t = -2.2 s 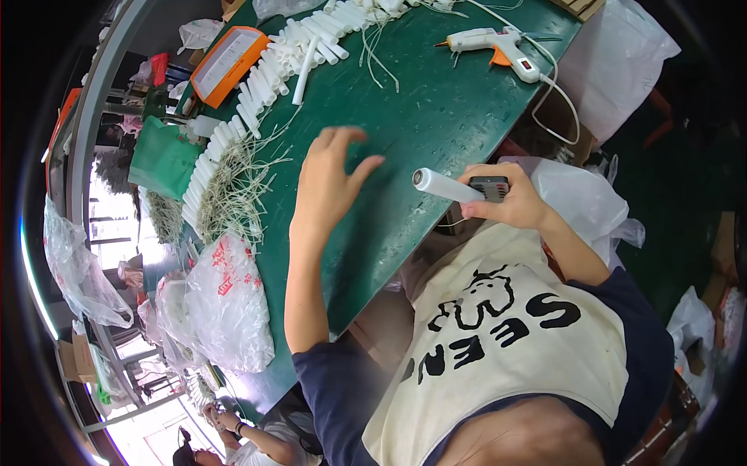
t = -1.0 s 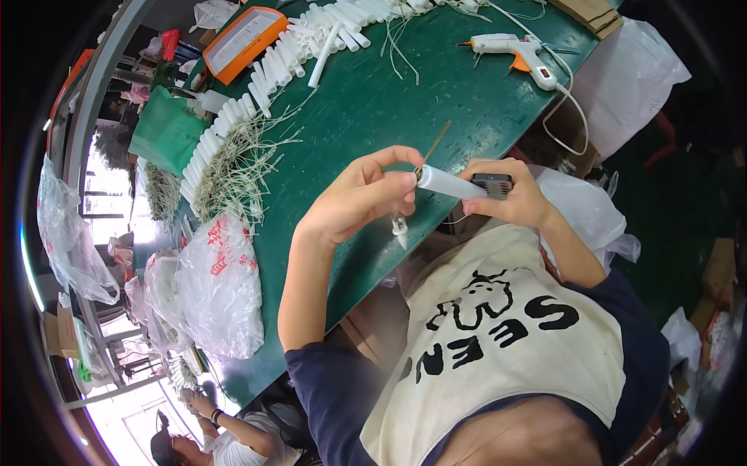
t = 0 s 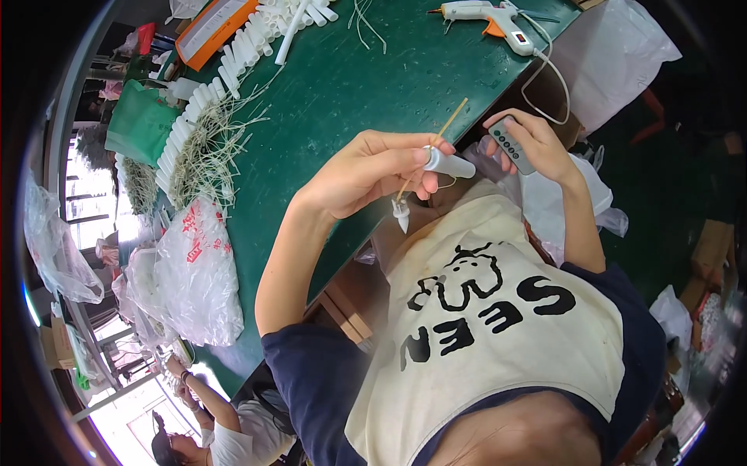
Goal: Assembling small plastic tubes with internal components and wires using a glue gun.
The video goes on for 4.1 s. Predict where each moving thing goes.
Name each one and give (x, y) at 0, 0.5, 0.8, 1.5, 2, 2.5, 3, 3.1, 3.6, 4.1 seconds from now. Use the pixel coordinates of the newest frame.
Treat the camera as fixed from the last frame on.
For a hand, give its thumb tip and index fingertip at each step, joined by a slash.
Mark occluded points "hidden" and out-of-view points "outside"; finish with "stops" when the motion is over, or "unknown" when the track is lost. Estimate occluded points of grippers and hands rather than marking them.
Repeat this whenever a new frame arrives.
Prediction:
white plastic tube with wire: (452, 165) (444, 169) (433, 163) (438, 143) (435, 124) (391, 105) (166, 103) (168, 112) hidden hidden
small gray remote control: (511, 146) (496, 141) (473, 159) (494, 143) (497, 138) (463, 128) (525, 91) (526, 94) (520, 99) (565, 49)
thin wooden stick with white flame-shaped tip: (427, 158) (417, 162) (404, 167) hidden hidden hidden (360, 151) stops
pair of yellow and black batteries: hidden hidden hidden hidden (391, 140) (368, 132) (162, 114) hidden hidden hidden
small white end cap: (431, 158) (422, 162) (408, 158) hidden hidden hidden hidden hidden hidden hidden
left hand: (424, 152)/(450, 152) (415, 152)/(440, 155) (402, 153)/(430, 148) (377, 103)/(399, 121) (379, 100)/(412, 129) (402, 123)/(401, 95) (172, 98)/(171, 116) (176, 108)/(170, 126) (193, 112)/(182, 130) (154, 115)/(163, 117)
right hand: (506, 118)/(488, 124) (490, 122)/(468, 126) (451, 186)/(439, 155) (476, 141)/(461, 116) (482, 119)/(465, 93) (429, 126)/(425, 93) (491, 82)/(495, 52) (497, 86)/(499, 59) (497, 93)/(499, 75) (535, 29)/(535, 20)

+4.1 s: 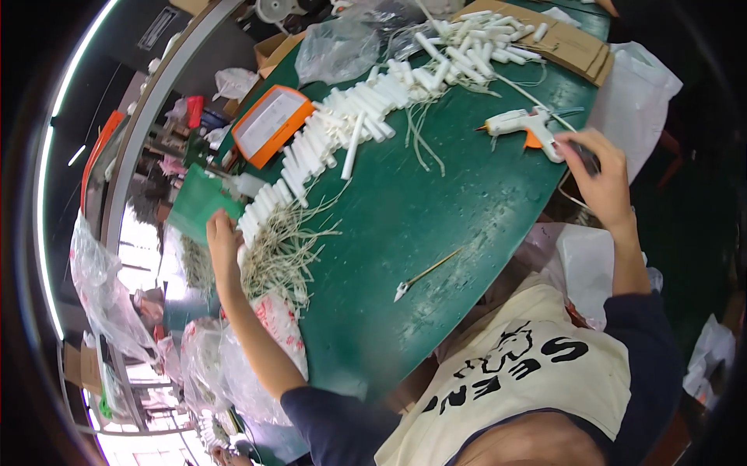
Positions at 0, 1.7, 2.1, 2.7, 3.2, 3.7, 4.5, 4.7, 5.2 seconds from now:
white plastic tube with wire: hidden (570, 114) (469, 250) (465, 249) (472, 245) (485, 244) (485, 257) (488, 260) (486, 245)
small gray remote control: (587, 157) hidden (504, 239) (502, 240) (509, 238) (518, 240) (518, 249) (519, 250) (551, 222)
thin wooden stick with white flame-shaped tip: (427, 271) (427, 271) (427, 271) (427, 271) (427, 271) (427, 271) (454, 269) (463, 271) (460, 260)
pair of yellow and black batteries: hidden (331, 293) (405, 269) (439, 248) (442, 251) hidden hidden hidden hidden
left hand: (220, 213)/(227, 215) (323, 292)/(334, 281) (407, 273)/(410, 256) (437, 257)/(434, 239) (419, 259)/(444, 233) (425, 250)/(416, 234) (459, 259)/(458, 247) (467, 260)/(470, 249) (462, 243)/(480, 237)
right hand: (562, 144)/(560, 134) (570, 175)/(534, 141) (491, 268)/(479, 245) (491, 256)/(479, 236) (496, 258)/(486, 238) (501, 259)/(494, 240) (502, 267)/(494, 248) (505, 268)/(496, 250) (543, 206)/(531, 199)

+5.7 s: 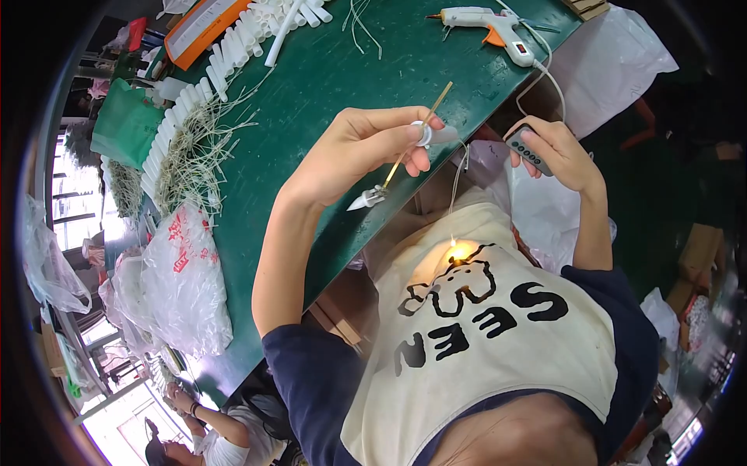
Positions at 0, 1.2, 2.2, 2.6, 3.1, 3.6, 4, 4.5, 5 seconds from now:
white plastic tube with wire: (440, 135) (452, 128) (423, 139) (432, 98) (179, 101) (171, 106) hidden hidden hidden
small gray remote control: (530, 150) (499, 127) (472, 162) (498, 117) (516, 107) (520, 110) (523, 107) outside outside
thin wooden stick with white flame-shaped tip: (407, 149) (380, 137) hidden hidden (360, 151) stops
pair of yellow and black batteries: hidden hidden hidden (375, 135) (164, 123) hidden hidden hidden (197, 213)
left hand: (415, 127)/(435, 128) (378, 135)/(375, 135) (394, 101)/(425, 137) (407, 120)/(415, 117) (179, 89)/(186, 106) (183, 99)/(165, 115) (164, 102)/(156, 121) (210, 156)/(212, 144) (192, 205)/(204, 199)
right hand: (524, 129)/(511, 137) (473, 134)/(476, 113) (458, 132)/(453, 117) (460, 113)/(467, 88) (485, 102)/(489, 73) (495, 105)/(498, 86) (500, 101)/(500, 83) outside outside

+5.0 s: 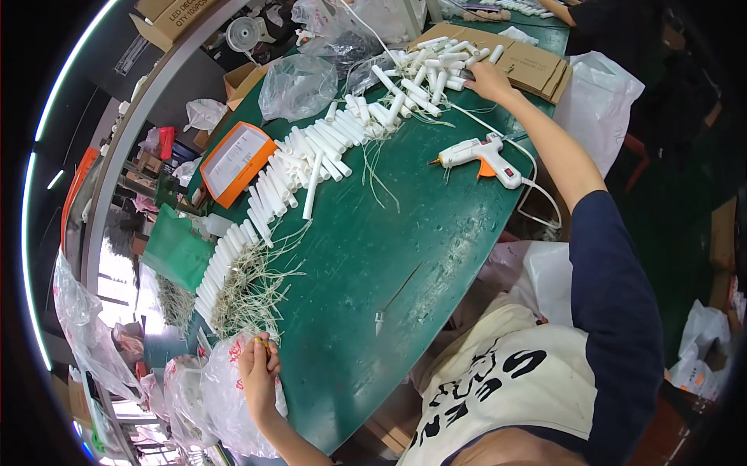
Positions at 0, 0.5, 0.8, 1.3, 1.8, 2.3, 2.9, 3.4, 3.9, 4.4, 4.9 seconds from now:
white plastic tube with wire: hidden hidden (460, 64) (528, 14) (463, 254) (437, 270) (433, 272) (442, 261) (453, 254) (453, 263) (454, 275)
small gray remote control: (469, 76) (475, 76) (488, 50) (540, 20) (509, 254) (485, 273) (481, 278) (489, 272) (498, 268) (496, 275) (515, 258)
thin wooden stick with white flame-shaped tip: (396, 296) (396, 296) (396, 296) (396, 296) (396, 296) hidden hidden hidden hidden (422, 287) (426, 292)
pair of yellow and black batteries: (261, 344) (272, 348) (278, 352) (289, 349) (345, 323) (398, 299) (389, 301) hidden hidden hidden hidden
left hand: (256, 337)/(266, 332) (265, 342)/(274, 333) (269, 344)/(279, 335) (281, 342)/(290, 332) (325, 308)/(343, 304) (384, 299)/(386, 275) (364, 283)/(363, 248) (396, 268)/(385, 242) (395, 282)/(389, 282) (423, 276)/(424, 271) (426, 271)/(449, 264)
right hand: (466, 80)/(471, 72) (471, 89)/(482, 81) (473, 60)/(486, 63) outside (501, 223)/(475, 228) (465, 255)/(454, 259) (463, 255)/(451, 263) (471, 249)/(458, 258) (481, 243)/(468, 250) (478, 250)/(466, 259) (503, 225)/(481, 233)

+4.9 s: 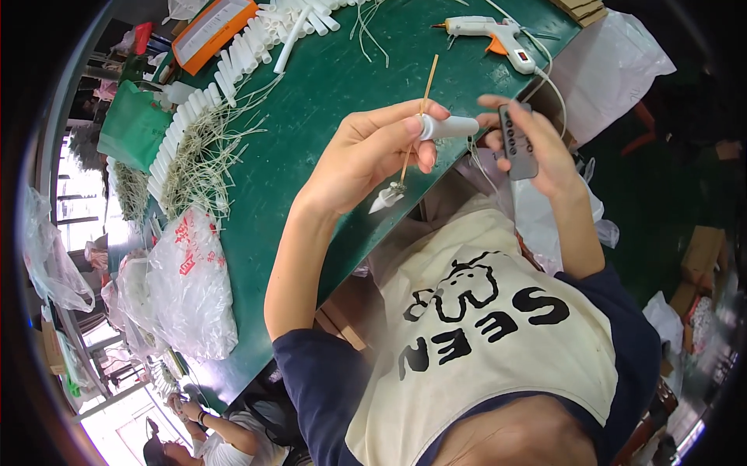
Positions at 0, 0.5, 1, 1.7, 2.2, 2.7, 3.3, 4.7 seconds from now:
white plastic tube with wire: (452, 127) (462, 138) (457, 141) (450, 117) (411, 132) (416, 112) (251, 77) hidden
small gray remote control: (518, 142) (538, 148) (503, 128) (501, 119) (449, 137) (472, 115) (525, 85) (358, 169)
thin wooden stick with white flame-shaped tip: (413, 136) (434, 151) (429, 150) hidden hidden hidden hidden hidden
pair of yellow and black batteries: hidden hidden hidden hidden hidden (377, 144) hidden (316, 208)
small white end cap: (424, 127) (444, 140) (437, 143) hidden hidden hidden hidden hidden
left hand: (418, 111)/(445, 116) (442, 136)/(463, 132) (435, 139)/(453, 138) (376, 141)/(370, 140) (384, 104)/(413, 130) (371, 103)/(401, 137) (253, 73)/(252, 82) (346, 197)/(339, 195)
right hand: (512, 101)/(482, 105) (536, 116)/(515, 124) (485, 134)/(472, 106) (479, 117)/(474, 93) (450, 124)/(434, 101) (456, 105)/(443, 80) (483, 76)/(485, 52) (350, 141)/(340, 142)

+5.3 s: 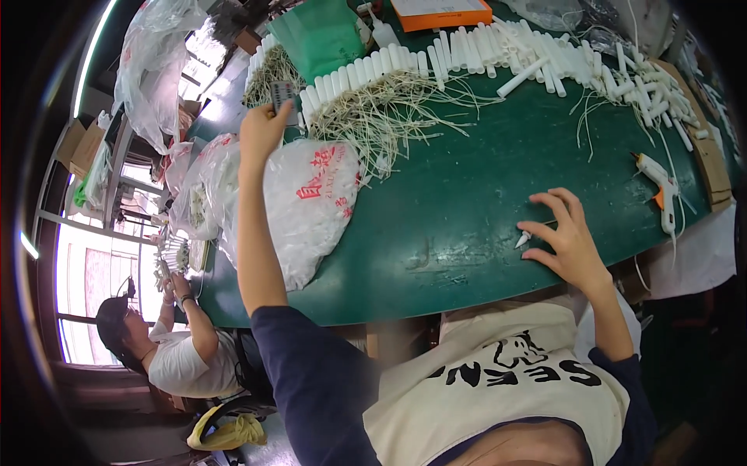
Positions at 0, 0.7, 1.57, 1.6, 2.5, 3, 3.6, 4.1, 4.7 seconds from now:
left hand: (294, 101)/(281, 119) (287, 118)/(280, 134) (315, 73)/(303, 75) (326, 74)/(315, 76) (357, 134)/(367, 135) (280, 118)/(272, 130) (299, 86)/(293, 87) (386, 62)/(390, 57) (388, 55)/(390, 51)
right hand: (533, 253)/(530, 227) (535, 248)/(537, 233) (540, 243)/(541, 225) (535, 242)/(535, 223) (500, 244)/(493, 242) (548, 236)/(548, 228) (546, 239)/(546, 230) (542, 240)/(544, 232) (537, 240)/(542, 235)

